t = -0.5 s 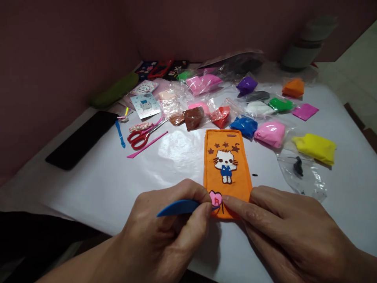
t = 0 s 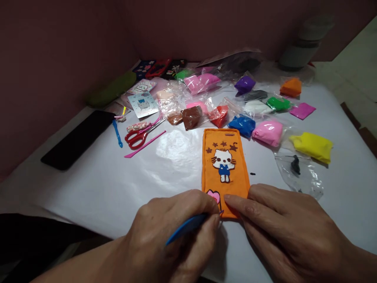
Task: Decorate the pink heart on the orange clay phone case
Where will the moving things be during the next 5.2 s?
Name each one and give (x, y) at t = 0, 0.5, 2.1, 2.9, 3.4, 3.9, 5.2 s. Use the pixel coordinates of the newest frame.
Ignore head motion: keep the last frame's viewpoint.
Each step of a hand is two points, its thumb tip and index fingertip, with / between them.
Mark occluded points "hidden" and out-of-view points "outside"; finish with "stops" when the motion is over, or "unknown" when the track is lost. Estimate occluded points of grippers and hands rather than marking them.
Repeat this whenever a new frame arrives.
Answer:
blue clay sculpting knife: (193, 223) (193, 235) (175, 220) (144, 122) (182, 146) hidden (210, 164)
orange clay phone case: (225, 172) (225, 172) (225, 172) (225, 180) (206, 175) (197, 171) (209, 185)
thin black clay strip: (220, 204) (220, 204) (215, 201) (226, 193) stops
left hand: (209, 223)/(217, 214) (207, 234)/(215, 236) (197, 213)/(208, 204) (165, 130)/(166, 140) (205, 159)/(208, 164) (160, 248)/(147, 261) (217, 175)/(224, 179)
right hand: (249, 215)/(231, 208) (249, 216)/(225, 204) (242, 217)/(229, 211) (281, 235)/(256, 231) (236, 214)/(237, 170) (226, 203)/(227, 160) (230, 203)/(230, 154)

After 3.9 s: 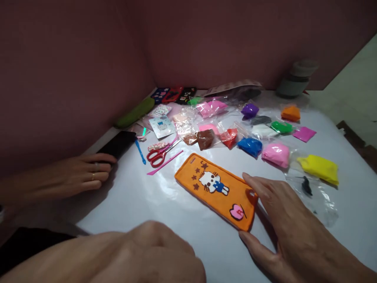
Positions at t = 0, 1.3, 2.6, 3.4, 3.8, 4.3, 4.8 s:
orange clay phone case: (217, 189) (229, 203) (229, 204) (228, 206) (228, 206) (228, 206) (237, 209)
left hand: (195, 263)/(181, 277) (240, 193)/(246, 198) (242, 191)/(246, 198) (233, 190)/(243, 200) (240, 193)/(248, 200) (238, 193)/(248, 200) (244, 198)/(249, 207)

